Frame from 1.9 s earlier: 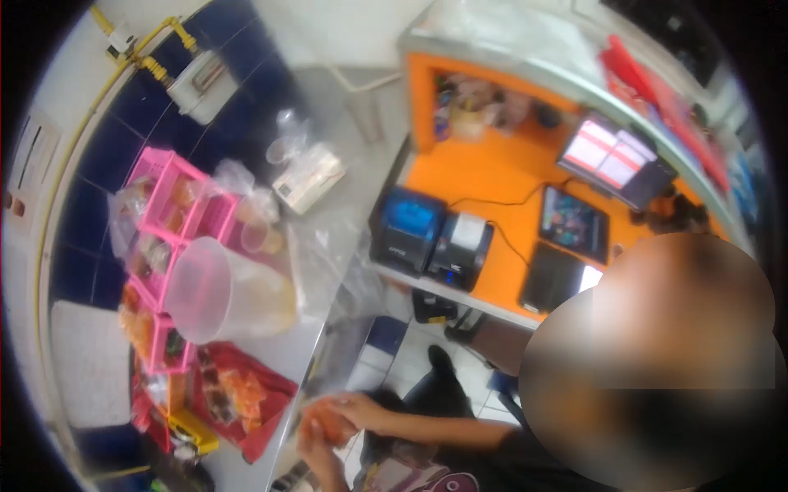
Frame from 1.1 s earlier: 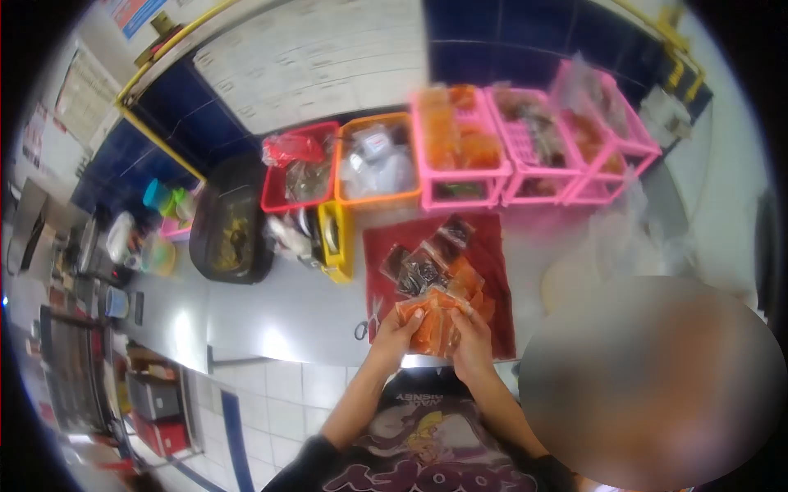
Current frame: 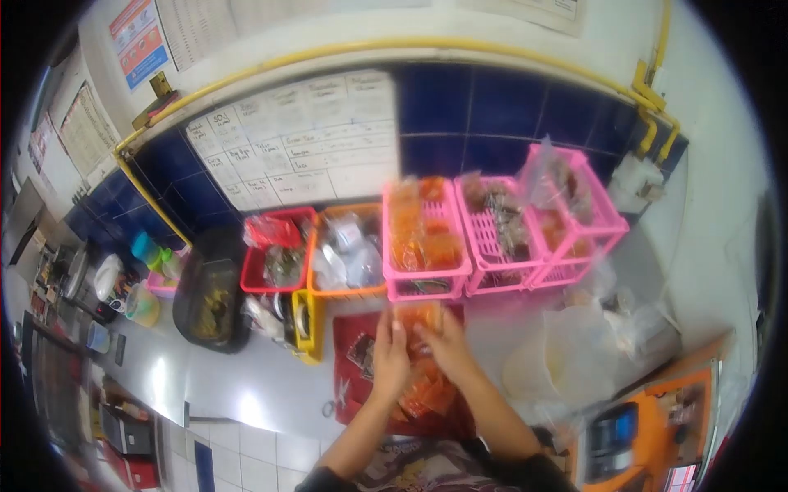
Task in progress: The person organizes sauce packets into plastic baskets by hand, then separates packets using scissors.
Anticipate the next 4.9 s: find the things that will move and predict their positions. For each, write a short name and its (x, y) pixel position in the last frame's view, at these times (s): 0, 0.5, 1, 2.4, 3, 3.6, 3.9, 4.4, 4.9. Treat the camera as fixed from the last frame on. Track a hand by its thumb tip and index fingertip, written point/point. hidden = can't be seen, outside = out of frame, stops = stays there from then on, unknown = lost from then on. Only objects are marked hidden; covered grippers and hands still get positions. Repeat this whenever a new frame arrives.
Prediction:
stack of orange sauce packets: (417, 325) (437, 194) (433, 194) (434, 196) (434, 196) hidden hidden hidden hidden
left hand: (398, 325)/(398, 312) (332, 337)/(343, 333) (327, 335)/(343, 335) (342, 357)/(350, 362) (379, 396)/(376, 391) (416, 394)/(412, 373) (420, 386)/(414, 377) (440, 391)/(426, 376) (454, 382)/(436, 370)
right hand: (421, 323)/(425, 304) (430, 186)/(433, 177) (435, 201)/(436, 170) (423, 242)/(439, 238) (437, 408)/(444, 400) (458, 450)/(466, 438) (511, 476)/(509, 476) outside outside

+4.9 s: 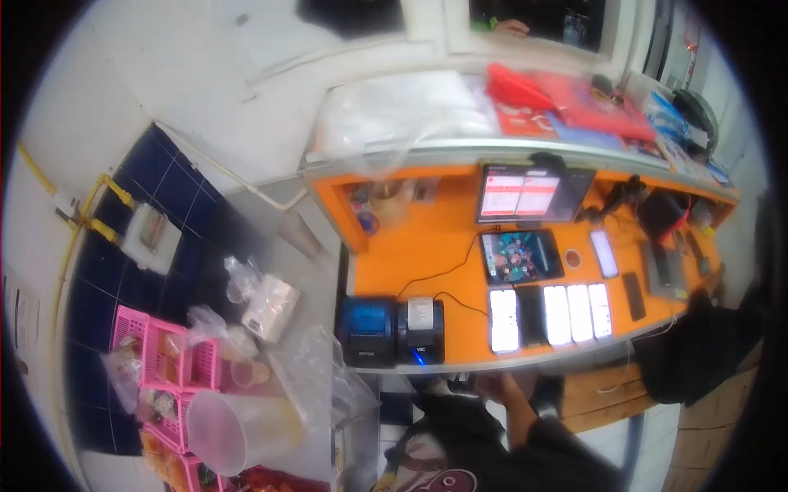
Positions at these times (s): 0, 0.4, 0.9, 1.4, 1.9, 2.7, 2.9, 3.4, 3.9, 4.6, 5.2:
left hand: (278, 486)/outside (277, 491)/outside outside outside outside outside outside (287, 441)/(282, 446) (293, 421)/(290, 422) (273, 410)/(279, 404) (264, 442)/(268, 434)
right hand: (489, 371)/(481, 377) (521, 352)/(507, 344) (515, 343)/(501, 332) (516, 344)/(500, 335) (516, 347)/(499, 340) (518, 350)/(500, 344) (517, 351)/(499, 343) (514, 345)/(497, 332) (516, 347)/(500, 333) (512, 362)/(494, 353) (387, 407)/(388, 407)

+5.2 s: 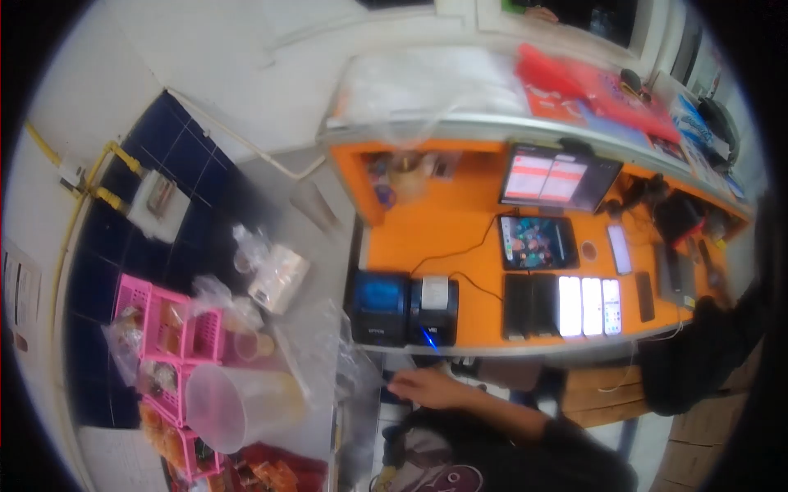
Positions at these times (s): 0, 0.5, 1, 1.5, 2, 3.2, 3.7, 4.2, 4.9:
stack of orange sauce packets: hidden (272, 491) outside outside outside outside outside outside outside
left hand: (264, 419)/(269, 410) outside/(265, 490) outside outside outside outside outside outside outside
right hand: (396, 389)/(396, 389) (373, 429)/(372, 420) (301, 490)/(302, 485) (279, 476)/(272, 468) (273, 491)/(266, 487) outside outside outside outside

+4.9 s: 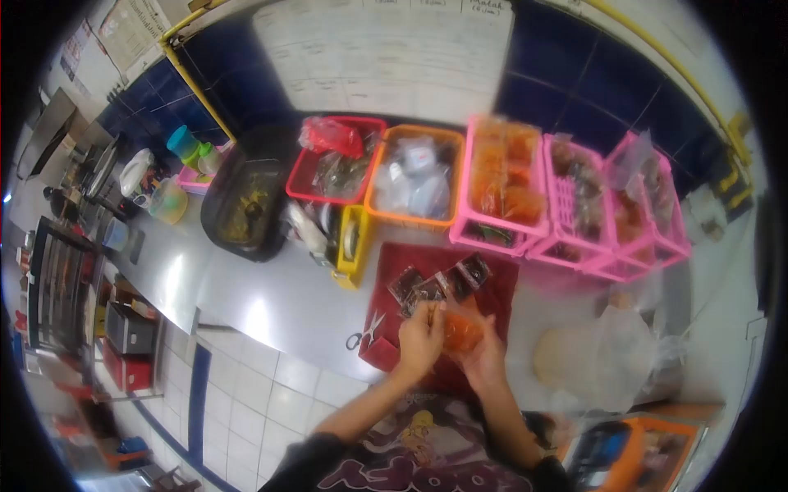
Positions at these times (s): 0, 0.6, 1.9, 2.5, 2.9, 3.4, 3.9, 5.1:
stack of orange sauce packets: (459, 331) (492, 168) (493, 179) hidden hidden hidden hidden hidden
single orange sauce packet: hidden (424, 345) (418, 297) (488, 195) stops
stack of orange sauce packets: hidden hidden hidden (474, 318) (439, 320) (436, 338) (429, 342) (462, 328)
left hand: (440, 306)/(439, 311) (380, 293)/(384, 292) (414, 289)/(413, 287) (493, 204)/(480, 180) (442, 313)/(439, 313) (437, 326)/(435, 323) (423, 326)/(428, 324) (466, 311)/(467, 301)
right hand: (482, 320)/(469, 310) (497, 171)/(498, 157) (414, 359)/(428, 357) (509, 334)/(513, 331) (479, 314)/(486, 310) (470, 309)/(484, 309) (475, 320)/(483, 314) (475, 320)/(461, 316)

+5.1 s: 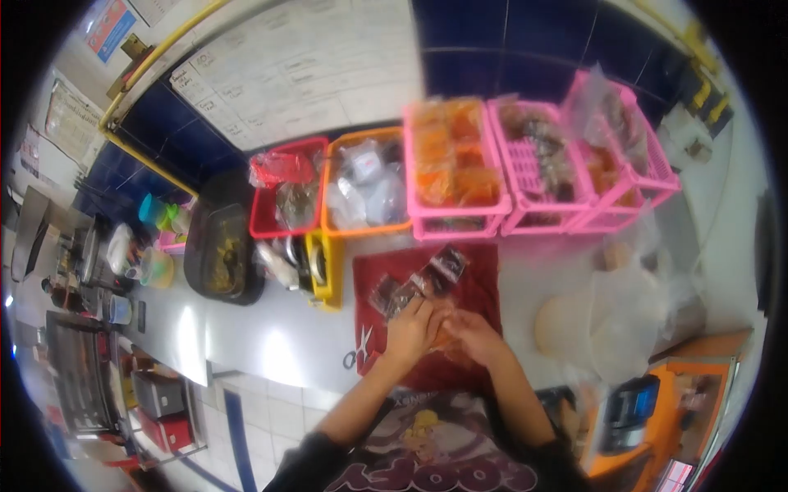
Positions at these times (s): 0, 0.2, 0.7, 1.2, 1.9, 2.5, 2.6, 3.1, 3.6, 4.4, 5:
stack of orange sauce packets: (440, 330) (439, 292) (471, 146) (469, 144) (468, 137) stops
stack of orange sauce packets: hidden hidden hidden hidden hidden (428, 297) (430, 299) (472, 312) (456, 318) (446, 316) (440, 340)
bunch of dark sauce packets: (416, 283) (416, 283) (416, 283) (416, 283) (417, 288) (405, 302) (405, 302) (410, 310) (395, 294) stops
left hand: (439, 312)/(437, 302) (396, 278)/(389, 272) (372, 301)/(372, 300) (395, 296)/(394, 294) (427, 302)/(416, 286) (375, 306)/(368, 305) (376, 314)/(365, 303) (424, 293)/(424, 283) (445, 300)/(440, 294) (427, 302)/(436, 311) (422, 321)/(431, 328)
right hand: (452, 319)/(438, 317) (449, 285)/(445, 269) (465, 140)/(467, 133) (471, 145)/(467, 137) (457, 252)/(462, 249) (441, 312)/(452, 301) (442, 311)/(454, 302) (482, 308)/(485, 304) (484, 311)/(479, 299) (474, 316)/(464, 318) (462, 338)/(468, 328)

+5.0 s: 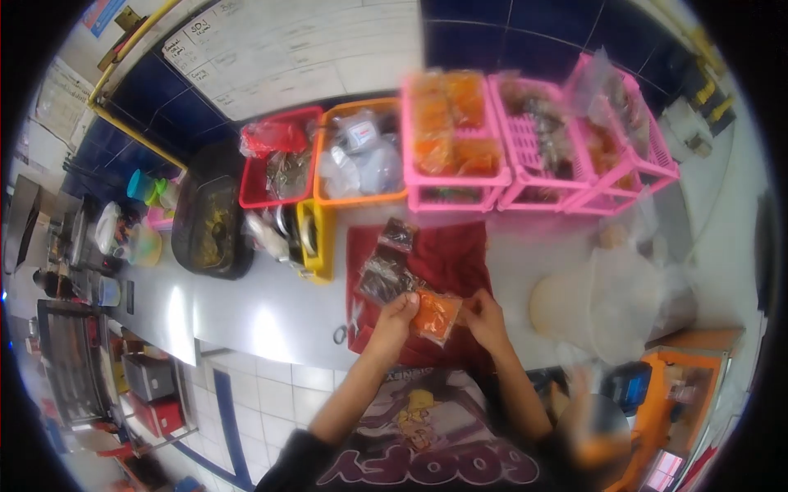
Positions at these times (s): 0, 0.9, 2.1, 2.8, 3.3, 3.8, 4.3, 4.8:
stack of orange sauce packets: (435, 315) (466, 102) (468, 122) stops
bunch of dark sauce packets: (388, 267) (385, 271) (358, 287) (420, 285) (440, 272) (431, 315) stops
left hand: (417, 293)/(427, 301) (367, 275)/(365, 265) (318, 277)/(327, 265) (421, 298)/(418, 295) (417, 298)/(416, 301) (378, 315)/(368, 314) (353, 341)/(344, 329) (352, 337)/(343, 326)
right hand: (457, 313)/(464, 303) (482, 99)/(475, 91) (387, 293)/(398, 269) (455, 267)/(440, 269) (444, 293)/(458, 246) (443, 303)/(444, 283) (432, 319)/(434, 295) (442, 317)/(439, 297)

